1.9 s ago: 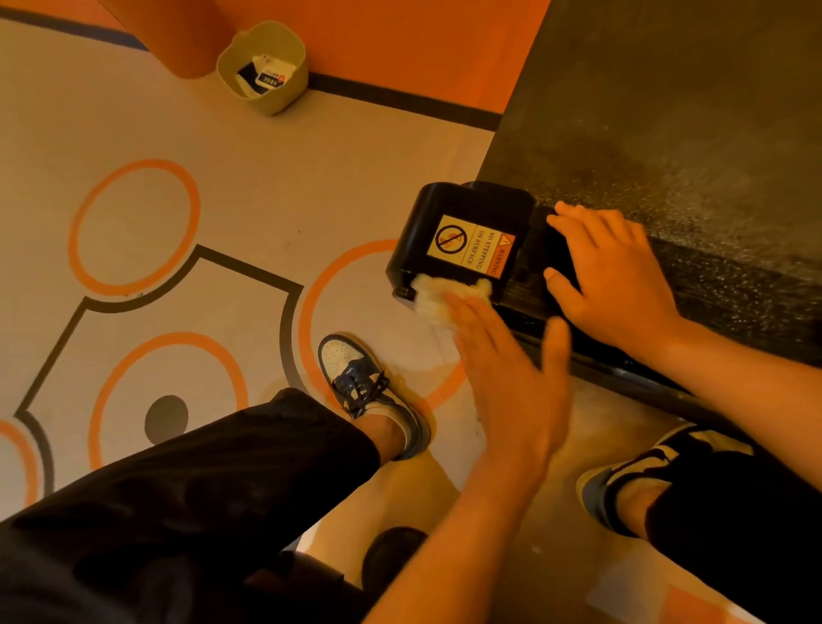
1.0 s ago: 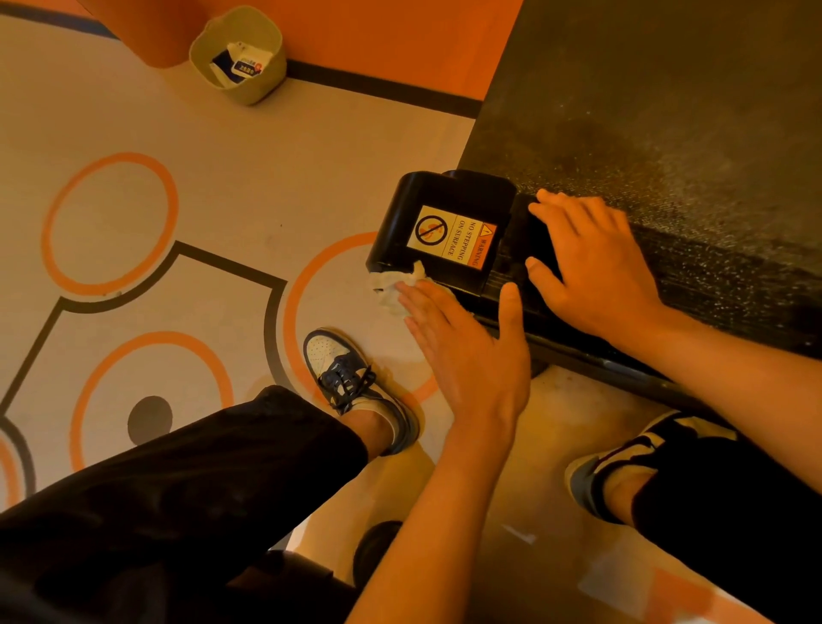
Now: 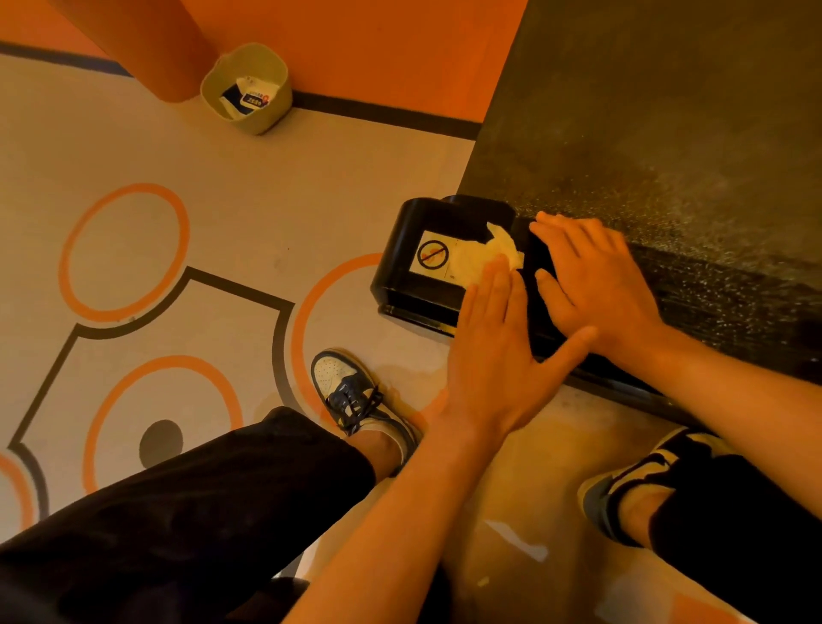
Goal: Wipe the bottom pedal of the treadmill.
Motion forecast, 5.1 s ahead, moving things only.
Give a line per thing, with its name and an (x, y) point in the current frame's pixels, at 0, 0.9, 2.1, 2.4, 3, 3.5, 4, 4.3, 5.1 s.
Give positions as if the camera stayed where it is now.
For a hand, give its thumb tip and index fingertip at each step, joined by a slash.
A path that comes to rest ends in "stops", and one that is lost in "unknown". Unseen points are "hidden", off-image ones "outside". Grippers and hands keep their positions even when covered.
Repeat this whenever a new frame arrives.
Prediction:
crumpled white wipe: (487, 257) (509, 241) (533, 215) (581, 230) (539, 215) (553, 215) (568, 218) (652, 245) (544, 281)
left hand: (591, 330)/(518, 265) (487, 259)/(479, 206) (492, 267)/(493, 214) stops
right hand: (540, 269)/(537, 226) (486, 304)/(494, 258) (509, 261)/(513, 221) (547, 276)/(558, 234) (499, 251)/(516, 209) (514, 253)/(528, 210) (523, 247)/(545, 207) (617, 297)/(630, 245) (522, 334)/(521, 286)

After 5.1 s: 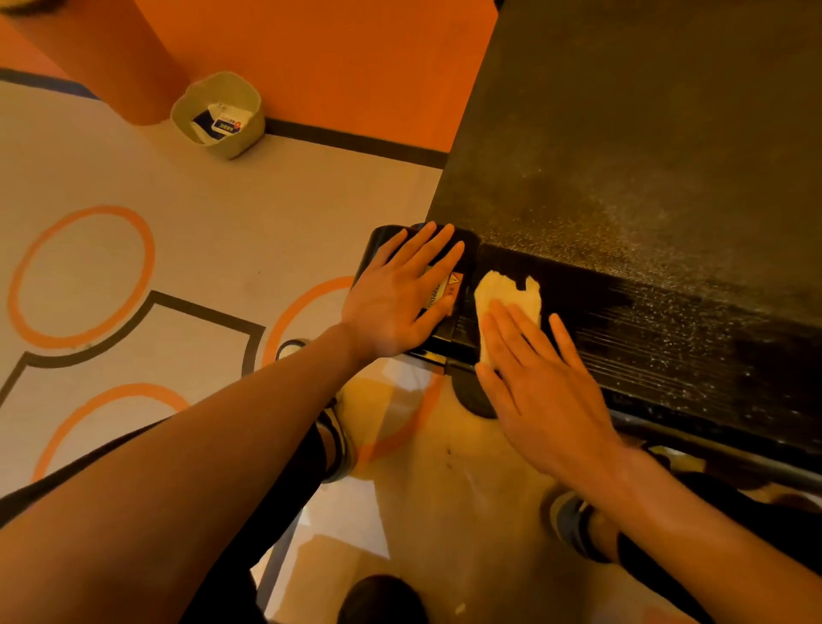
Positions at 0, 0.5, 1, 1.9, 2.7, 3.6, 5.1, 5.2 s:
crumpled white wipe: (506, 305) (551, 336) (572, 324) (556, 258) (525, 305) (463, 337) (556, 363) (602, 377)
right hand: (487, 356)/(486, 310) (522, 395)/(529, 346) (530, 373)/(553, 321) (508, 287)/(535, 249) (495, 358)/(504, 306) (476, 402)/(460, 349) (567, 440)/(548, 377) (618, 453)/(592, 392)

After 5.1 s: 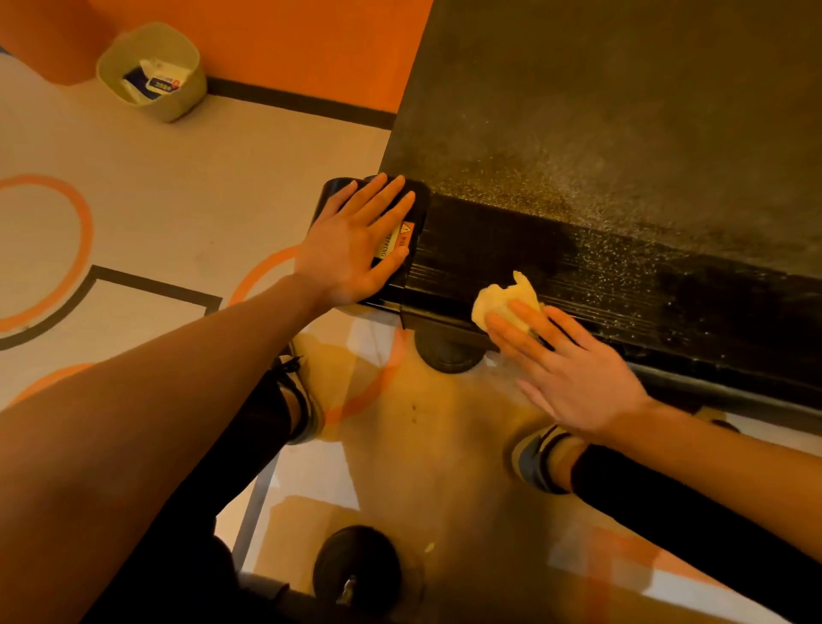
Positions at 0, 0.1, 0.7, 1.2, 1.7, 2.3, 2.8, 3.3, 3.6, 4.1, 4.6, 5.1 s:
crumpled white wipe: (505, 305) (546, 316) (479, 299) (504, 304) (549, 300) (554, 271) (550, 219) (586, 218) (653, 234) (674, 240) (702, 249) (655, 235)
left hand: (406, 242)/(409, 191) (404, 240)/(407, 190) (407, 241)/(408, 190) (404, 239)/(407, 190) (405, 240)/(407, 190) (410, 244)/(410, 191) (491, 256)/(487, 206) stops
right hand: (516, 375)/(498, 319) (560, 383)/(538, 330) (494, 364)/(472, 316) (511, 371)/(494, 317) (512, 355)/(526, 303) (512, 316)/(529, 277) (513, 248)/(523, 216) (547, 239)/(555, 215) (608, 263)/(620, 231) (625, 258)/(649, 233) (631, 257)/(668, 236) (591, 237)/(622, 227)

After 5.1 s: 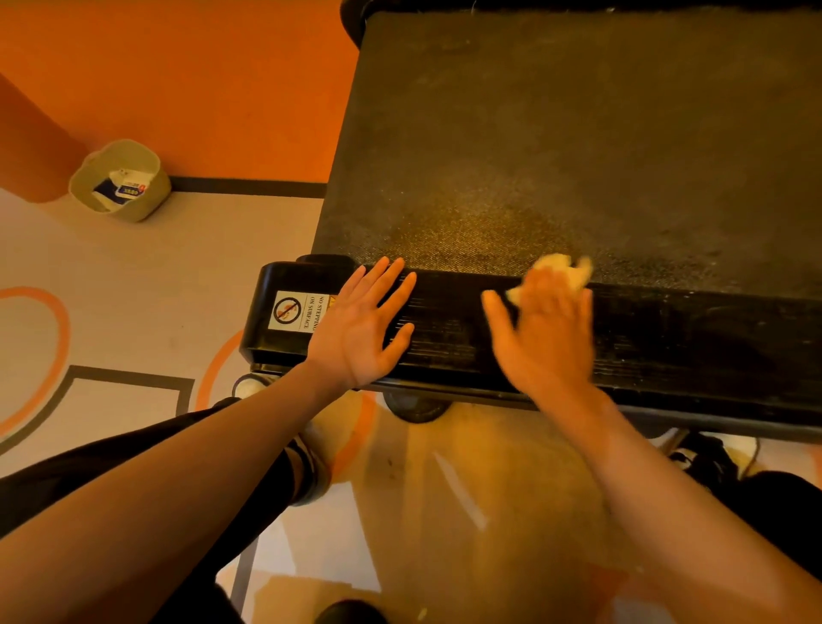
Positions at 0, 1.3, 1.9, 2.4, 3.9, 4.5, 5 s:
crumpled white wipe: (554, 278) (513, 290) (487, 302) (511, 288) (572, 282) (668, 292) (547, 298)
right hand: (491, 290)/(532, 271) (461, 320)/(490, 291) (458, 344)/(472, 300) (482, 333)/(496, 286) (522, 306)/(553, 273) (619, 314)/(647, 284) (518, 345)/(529, 299)

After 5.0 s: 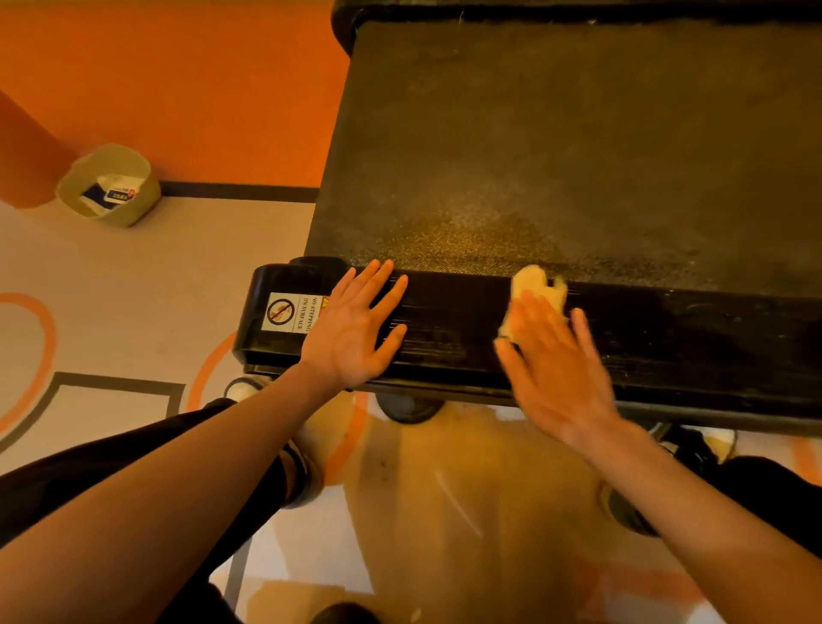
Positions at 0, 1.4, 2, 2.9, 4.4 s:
crumpled white wipe: (534, 296) (559, 325) (479, 332) (570, 341) (527, 310)
right hand: (507, 342)/(518, 298) (498, 361)/(539, 321) (448, 388)/(465, 339) (532, 390)/(546, 349) (480, 357)/(500, 315)

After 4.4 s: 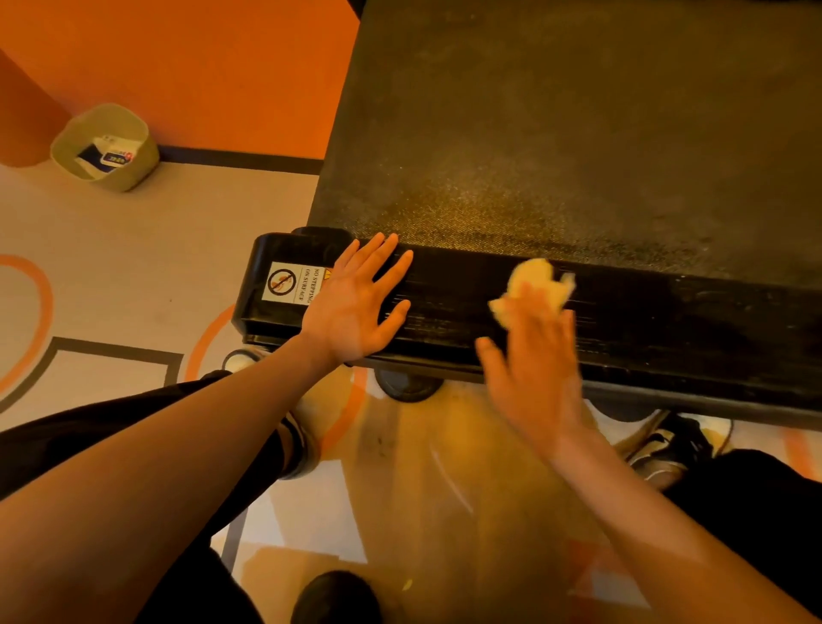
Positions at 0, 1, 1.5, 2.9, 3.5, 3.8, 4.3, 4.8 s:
crumpled white wipe: (536, 289) (508, 334) (554, 337) (505, 330) (472, 321) (539, 319) (604, 278) (616, 265)
right hand: (484, 335)/(507, 294) (515, 405)/(489, 360) (559, 407)/(538, 354) (526, 398)/(499, 349) (486, 394)/(463, 341) (513, 407)/(516, 336) (547, 333)/(578, 284) (566, 316)/(587, 269)

